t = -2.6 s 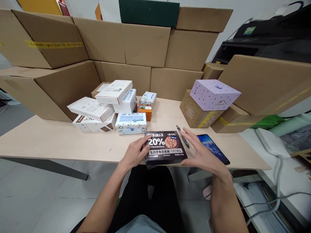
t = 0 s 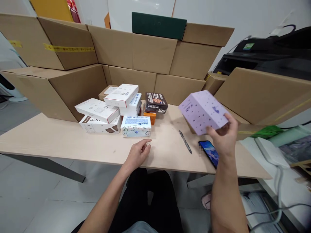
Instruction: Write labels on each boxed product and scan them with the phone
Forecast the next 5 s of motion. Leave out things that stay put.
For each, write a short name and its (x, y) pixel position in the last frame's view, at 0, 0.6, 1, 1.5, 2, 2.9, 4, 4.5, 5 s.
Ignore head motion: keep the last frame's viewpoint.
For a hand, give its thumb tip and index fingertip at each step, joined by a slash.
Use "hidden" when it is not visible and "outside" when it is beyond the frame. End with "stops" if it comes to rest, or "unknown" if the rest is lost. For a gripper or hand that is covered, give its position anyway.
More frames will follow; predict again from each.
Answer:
purple patterned tea box: (203, 112) (168, 146) (171, 143) (173, 141) (173, 138) (171, 143) (172, 144) (173, 146) (171, 150)
black pen: (185, 142) (185, 142) hidden hidden hidden hidden (219, 143) (204, 154) (193, 134)
left hand: (150, 145)/(151, 141) (149, 143)/(153, 137) (152, 147)/(155, 135) (154, 150)/(153, 134) (152, 150)/(154, 135) (149, 149)/(152, 141) (155, 160)/(161, 149) (156, 154)/(153, 132) (155, 161)/(162, 151)
right hand: (204, 127)/(223, 112) (181, 163)/(184, 140) (187, 154)/(186, 142) (193, 154)/(189, 144) (190, 150)/(191, 140) unknown

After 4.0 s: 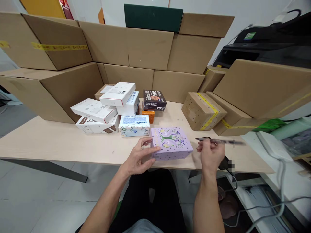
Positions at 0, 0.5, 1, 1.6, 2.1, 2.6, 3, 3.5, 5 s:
black pen: (220, 141) (202, 155) (193, 132) (188, 124) (183, 124) (183, 124) (186, 124) (201, 126) (186, 136)
black smartphone: (219, 155) (219, 155) (219, 155) (219, 155) (219, 155) (219, 155) (219, 155) (219, 155) (212, 148)
left hand: (154, 160)/(160, 149) (155, 153)/(151, 131) (154, 160)/(160, 150) stops
right hand: (204, 137)/(206, 140) (197, 145)/(193, 141) (191, 126)/(184, 122) (176, 121)/(176, 126) (174, 123)/(174, 128) (173, 123)/(173, 129) (176, 122)/(176, 127) (196, 123)/(197, 129) (208, 154)/(222, 145)

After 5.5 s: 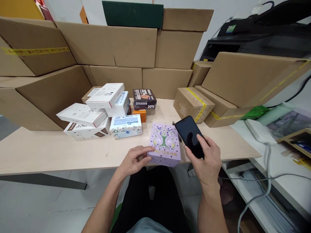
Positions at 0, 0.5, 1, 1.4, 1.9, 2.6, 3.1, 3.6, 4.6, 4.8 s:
purple patterned tea box: (164, 144) (165, 144) (166, 145) (169, 144) (170, 143) (163, 133) (166, 116) (165, 108) (168, 107) (168, 106)
black smartphone: (191, 137) (178, 134) (182, 136) (198, 135) (205, 140) (210, 143) stops
dotted cardboard box with yellow tape: (193, 105) (193, 105) (193, 105) (193, 105) (193, 105) (193, 105) (193, 105) (193, 105) (175, 125) (166, 140)
left hand: (151, 158)/(155, 150) (158, 161)/(162, 151) (157, 161)/(162, 151) (157, 160)/(162, 151) (157, 160)/(162, 151) (147, 146)/(149, 135) (153, 150)/(152, 135) (155, 152)/(155, 138) (129, 151)/(127, 141) (120, 152)/(122, 140)
right hand: (188, 146)/(197, 134) (177, 146)/(181, 135) (178, 146)/(181, 136) (193, 142)/(199, 132) (205, 144)/(210, 137) (155, 149)/(165, 136) (159, 127)/(169, 117) (166, 110)/(174, 102) (202, 147)/(201, 120) (194, 152)/(189, 123)

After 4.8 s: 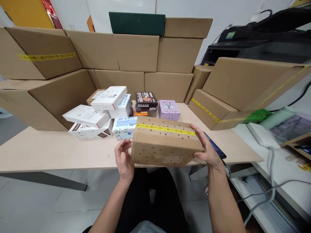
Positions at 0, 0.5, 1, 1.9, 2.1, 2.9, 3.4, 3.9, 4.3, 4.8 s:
black pen: hidden hidden hidden hidden hidden hidden (216, 132) (218, 133) (234, 140) (245, 142)
dotted cardboard box with yellow tape: (167, 141) (172, 136) (178, 153) (172, 135) stops
left hand: (123, 152)/(124, 141) (140, 148)/(142, 136) (139, 168)/(144, 152) (149, 149)/(147, 136) (149, 149)/(147, 136) (148, 150)/(143, 136) (148, 168)/(135, 146) (147, 177)/(134, 150) (146, 163)/(134, 139) (145, 168)/(136, 145)
right hand: (194, 153)/(190, 125) (211, 148)/(199, 130) (206, 162)/(208, 146) (198, 156)/(196, 142) (202, 151)/(197, 142) unknown

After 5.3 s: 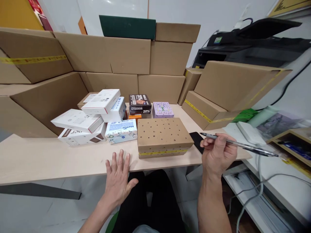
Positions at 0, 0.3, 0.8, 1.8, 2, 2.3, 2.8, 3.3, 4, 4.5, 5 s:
black pen: (238, 144) (223, 134) (205, 126) (192, 124) (192, 124) (193, 124) (191, 141) (189, 152) stops
black smartphone: (198, 141) (198, 141) (198, 141) (198, 141) (198, 141) (198, 141) (198, 141) (198, 141) (201, 142) (208, 143) (192, 146)
left hand: (140, 179)/(129, 154) (138, 164)/(130, 143) (138, 167)/(126, 144) (145, 157)/(142, 142) stops
right hand: (222, 135)/(218, 136) (208, 126)/(201, 126) (191, 123)/(186, 126) (180, 126)/(179, 130) (179, 126)/(178, 130) (182, 124)/(181, 129) (191, 143)/(187, 137) (192, 145)/(193, 143) (198, 147)/(211, 136) (200, 150)/(210, 140) (189, 153)/(191, 144)

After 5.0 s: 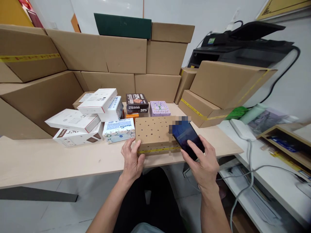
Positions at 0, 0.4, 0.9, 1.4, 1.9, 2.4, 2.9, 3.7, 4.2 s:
purple patterned tea box: (160, 109) (160, 109) (160, 109) (160, 109) (160, 109) (160, 109) (160, 109) (160, 109) (158, 120)
black smartphone: (188, 140) (187, 139) (203, 135) (201, 139) (198, 143) stops
dotted cardboard box with yellow tape: (160, 135) (160, 135) (161, 135) (161, 134) (160, 134) (161, 144) (211, 104) (184, 109) (184, 109)
left hand: (142, 154)/(139, 141) (142, 154)/(139, 141) (142, 154)/(139, 141) (141, 155)/(139, 141) (141, 154)/(137, 141) (130, 150)/(118, 135) (131, 147)/(133, 135) (144, 148)/(146, 141) (142, 146)/(144, 141)
right hand: (185, 150)/(187, 141) (185, 149)/(188, 140) (199, 142)/(209, 132) (199, 143)/(206, 136) (176, 149)/(179, 131) (175, 165)/(192, 133) (209, 140)/(246, 118) (166, 108)/(178, 101) (154, 125)/(163, 119)

